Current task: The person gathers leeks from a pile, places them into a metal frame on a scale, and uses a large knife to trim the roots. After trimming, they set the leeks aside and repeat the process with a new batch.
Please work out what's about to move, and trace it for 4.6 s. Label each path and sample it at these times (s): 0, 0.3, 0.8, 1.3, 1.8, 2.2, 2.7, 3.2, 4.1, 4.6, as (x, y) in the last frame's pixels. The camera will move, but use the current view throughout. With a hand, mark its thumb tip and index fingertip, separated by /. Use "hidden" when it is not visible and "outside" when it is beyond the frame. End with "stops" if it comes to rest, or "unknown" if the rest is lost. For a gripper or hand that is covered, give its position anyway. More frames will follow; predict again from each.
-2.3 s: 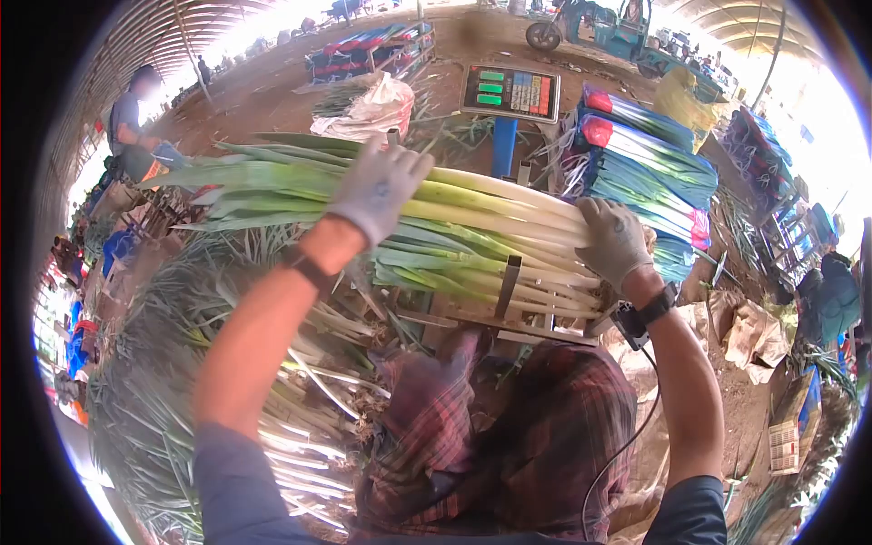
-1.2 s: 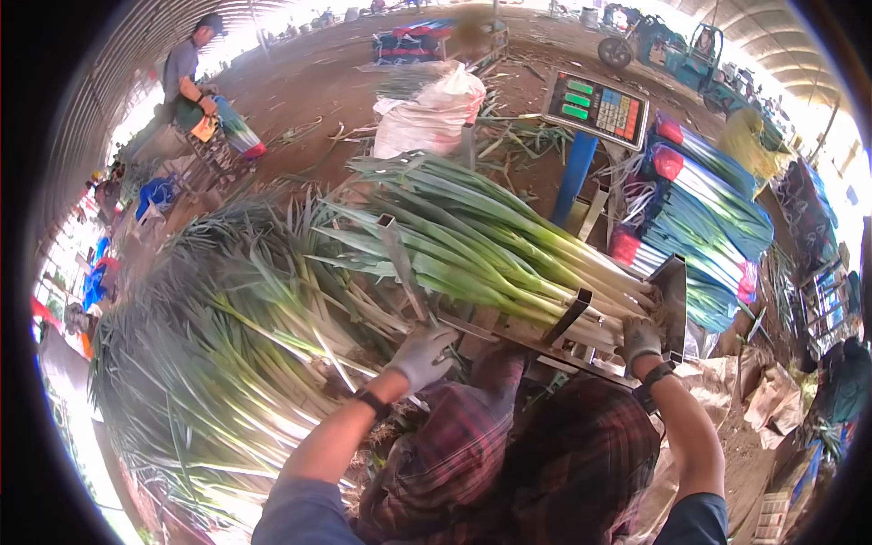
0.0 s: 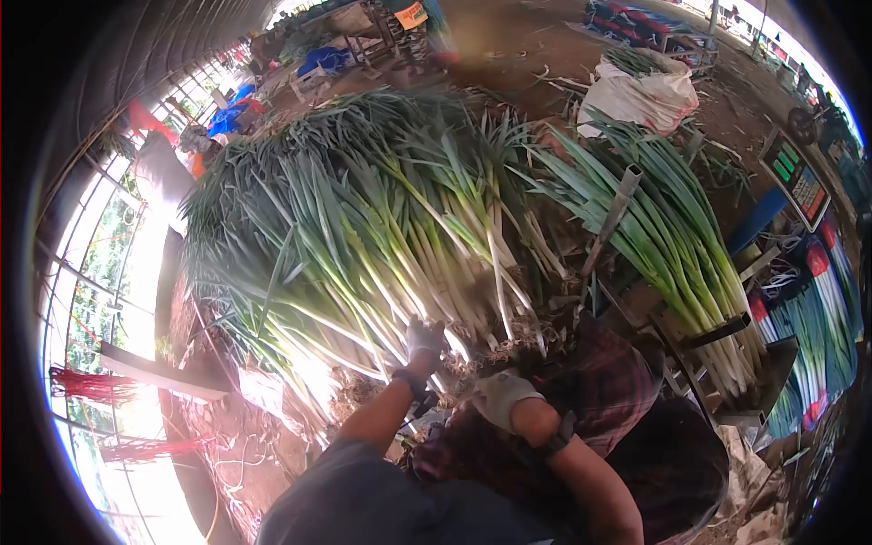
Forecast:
bunch of leeks: hidden hidden (394, 273) (403, 270) (403, 293) (398, 303) (382, 318) (396, 309) (410, 316) (419, 387)
left hand: (442, 322)/(414, 315) (444, 300)/(412, 304) (419, 299)/(417, 302) (439, 312)/(435, 297) (436, 339)/(453, 350) (420, 345)/(442, 353) (421, 370)/(435, 373) (429, 397)/(433, 393) (429, 361)/(465, 360) (391, 344)/(438, 332)
right hand: (470, 399)/(479, 390) (469, 394)/(480, 387) (473, 393)/(485, 391) (494, 345)/(505, 335) (454, 369)/(457, 370) (432, 365)/(436, 358) (452, 375)/(458, 374) (447, 402)/(442, 390) (457, 456)/(496, 426) outside/(514, 507)

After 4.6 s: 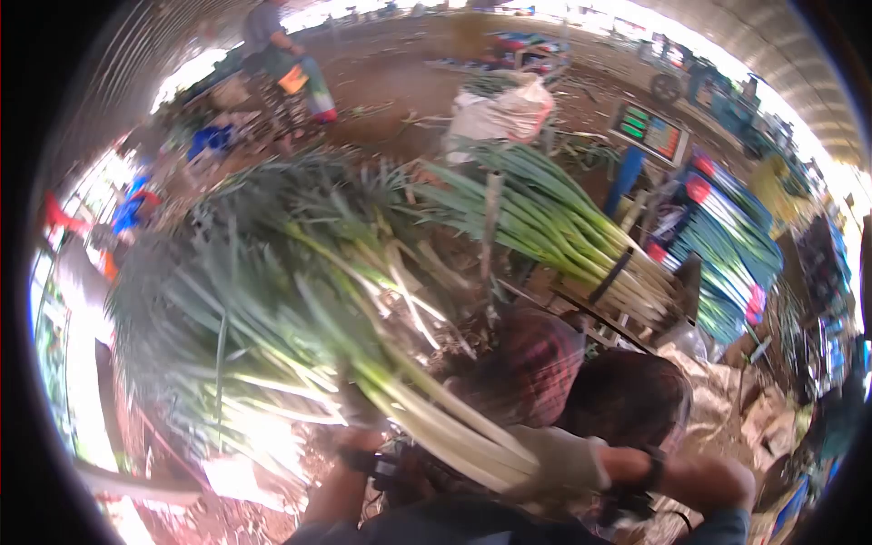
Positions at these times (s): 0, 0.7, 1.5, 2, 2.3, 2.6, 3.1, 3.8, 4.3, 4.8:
bunch of leeks: (375, 375) (451, 378) (555, 174) (576, 228) (579, 225) (578, 223) (585, 217) (590, 226) (591, 237) (586, 246)
left hand: (340, 357)/(374, 339) (388, 358)/(425, 338) (524, 126)/(544, 125) (569, 210)/(563, 217) (595, 234)/(597, 209) (590, 246)/(595, 222) (600, 226)/(599, 211) (598, 239)/(597, 228) (599, 260)/(600, 246) (593, 250)/(601, 245)
right hand: (501, 500)/(495, 447) (589, 500)/(604, 435) (677, 275)/(677, 233) (655, 292)/(660, 274) (652, 287)/(660, 265) (646, 286)/(657, 258) (655, 286)/(666, 253) (689, 280)/(689, 277) (672, 290)/(673, 284) (667, 301)/(667, 304)

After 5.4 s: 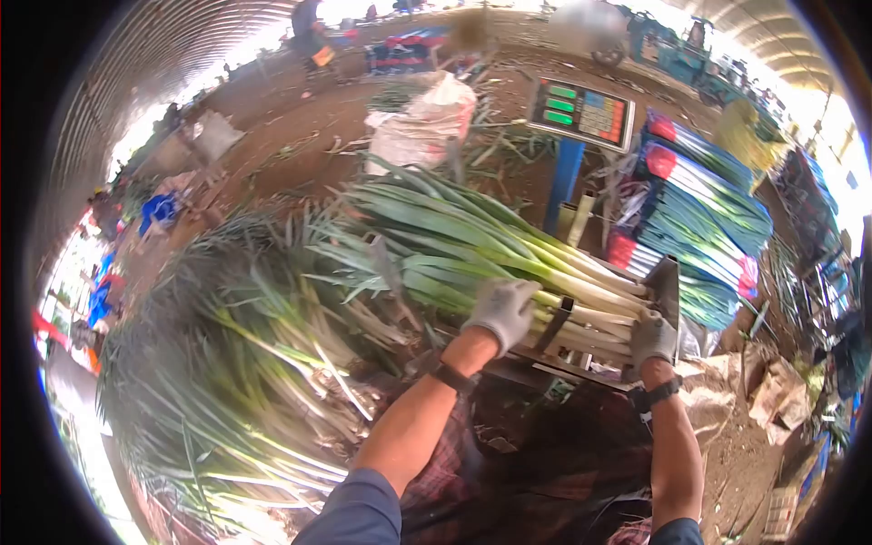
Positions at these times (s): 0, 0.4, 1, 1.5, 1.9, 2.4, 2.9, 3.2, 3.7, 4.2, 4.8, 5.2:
bunch of leeks: hidden hidden (206, 493) (206, 493) (217, 479) (177, 508) (170, 513) (170, 508) (189, 483) (178, 494) (274, 485) outside
left hand: (532, 304)/(537, 288) (373, 447)/(383, 431) (344, 504)/(343, 503) (353, 487)/(357, 487) (356, 465)/(348, 489) (326, 461)/(337, 464) (322, 456)/(340, 456) (333, 459)/(349, 455) (329, 453)/(328, 443) (366, 466)/(367, 464) (377, 432)/(376, 430) (368, 435)/(365, 433)
right hand: (639, 321)/(642, 317) (623, 362)/(628, 338) (342, 512)/(336, 501) (343, 476)/(353, 470) (348, 478)/(357, 473) (333, 481)/(337, 465) (343, 479)/(346, 459) (337, 478)/(337, 451) (335, 476)/(335, 452) (338, 470)/(344, 452) (351, 458)/(348, 447) (439, 522)/(438, 514)

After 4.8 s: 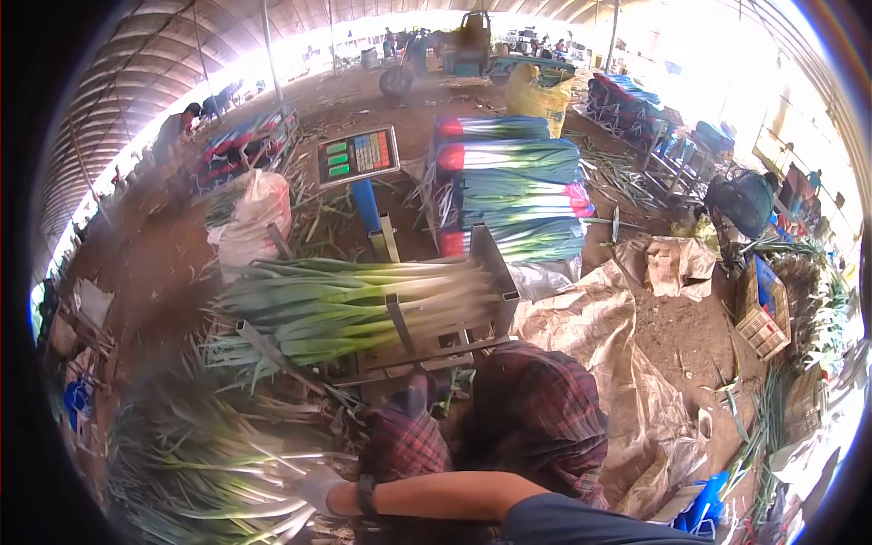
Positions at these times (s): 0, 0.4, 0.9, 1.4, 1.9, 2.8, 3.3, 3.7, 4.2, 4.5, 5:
bunch of leeks: (232, 484) (269, 520) (308, 492) (292, 386) (328, 276) (349, 301) (344, 308) (351, 307) (345, 302) stops
left hand: (324, 474)/(324, 474) (313, 474)/(311, 475) (274, 484)/(265, 480) (204, 388)/(214, 351) (262, 276)/(276, 262) (305, 318)/(304, 330) (302, 326)/(305, 329) (316, 325)/(314, 338) (361, 332)/(369, 335) (360, 328)/(368, 333) (361, 324)/(364, 334)
right hand: (318, 506)/(311, 499) (380, 492)/(374, 485) (452, 449)/(435, 435) (454, 399)/(427, 352) (478, 272)/(457, 252) (476, 290)/(463, 264) (475, 300)/(466, 284) (465, 311)/(457, 278) (436, 317)/(428, 275) (431, 317)/(424, 274) (429, 322)/(413, 290)

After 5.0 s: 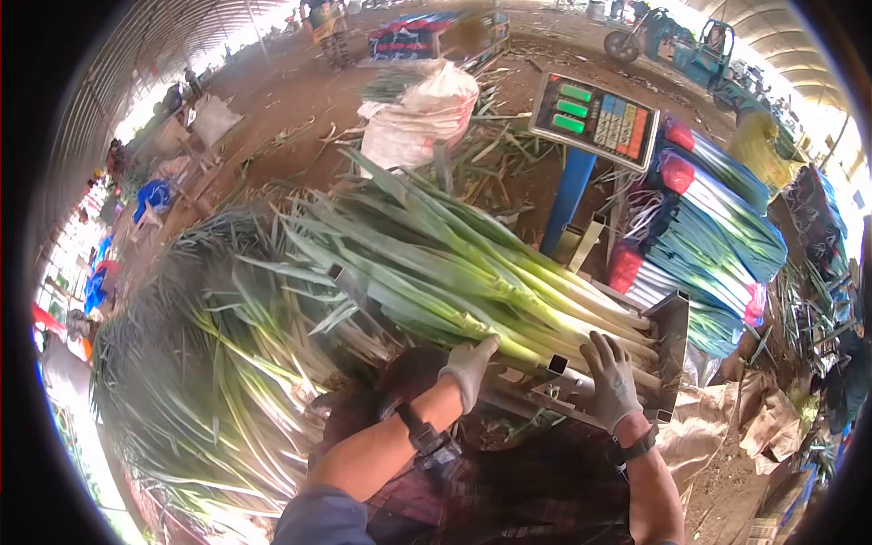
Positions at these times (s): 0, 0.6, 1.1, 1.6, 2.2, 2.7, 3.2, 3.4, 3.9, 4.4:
single leek: (507, 283) (513, 283) (545, 243) (522, 265) (483, 315) (478, 311) (445, 340) (445, 340) hidden hidden
single leek: hidden hidden hidden hidden (512, 276) (530, 259) (581, 192) (540, 253) (288, 411) (200, 400)
left hand: (494, 340)/(490, 346) (514, 354)/(519, 345) (505, 348)/(510, 349) (521, 348)/(517, 332) (481, 305)/(475, 306) (476, 300)/(470, 299) (538, 292)/(515, 269) (550, 317)/(548, 269) (206, 415)/(221, 379) (188, 402)/(183, 390)
right hand: (573, 396)/(583, 350) (610, 363)/(612, 350) (625, 367)/(632, 353) (613, 370)/(619, 357) (575, 353)/(578, 321) (602, 305)/(604, 290) (708, 314)/(707, 288) (668, 383)/(673, 352) outside/(567, 513) (326, 493)/(313, 473)

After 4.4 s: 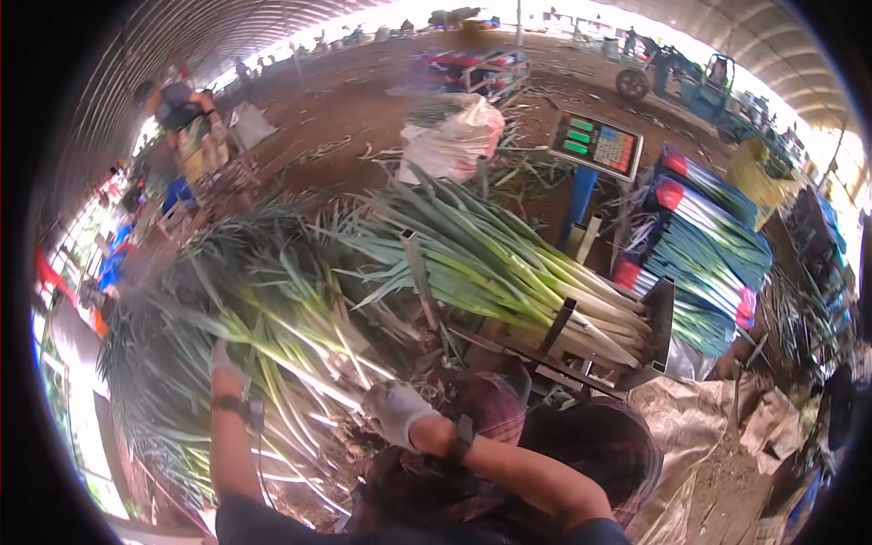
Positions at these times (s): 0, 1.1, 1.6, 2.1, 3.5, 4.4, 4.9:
left hand: (236, 343)/(232, 334) (477, 291)/(466, 291) (479, 346)/(476, 343) (494, 382)/(522, 370) (521, 352)/(522, 338) (524, 273)/(518, 238) (483, 228)/(459, 210)
right hand: (376, 410)/(367, 390) (598, 333)/(601, 316) (584, 333)/(590, 310) (585, 319)/(591, 301) (599, 315)/(598, 300) (586, 306)/(591, 279) (586, 311)/(591, 287)

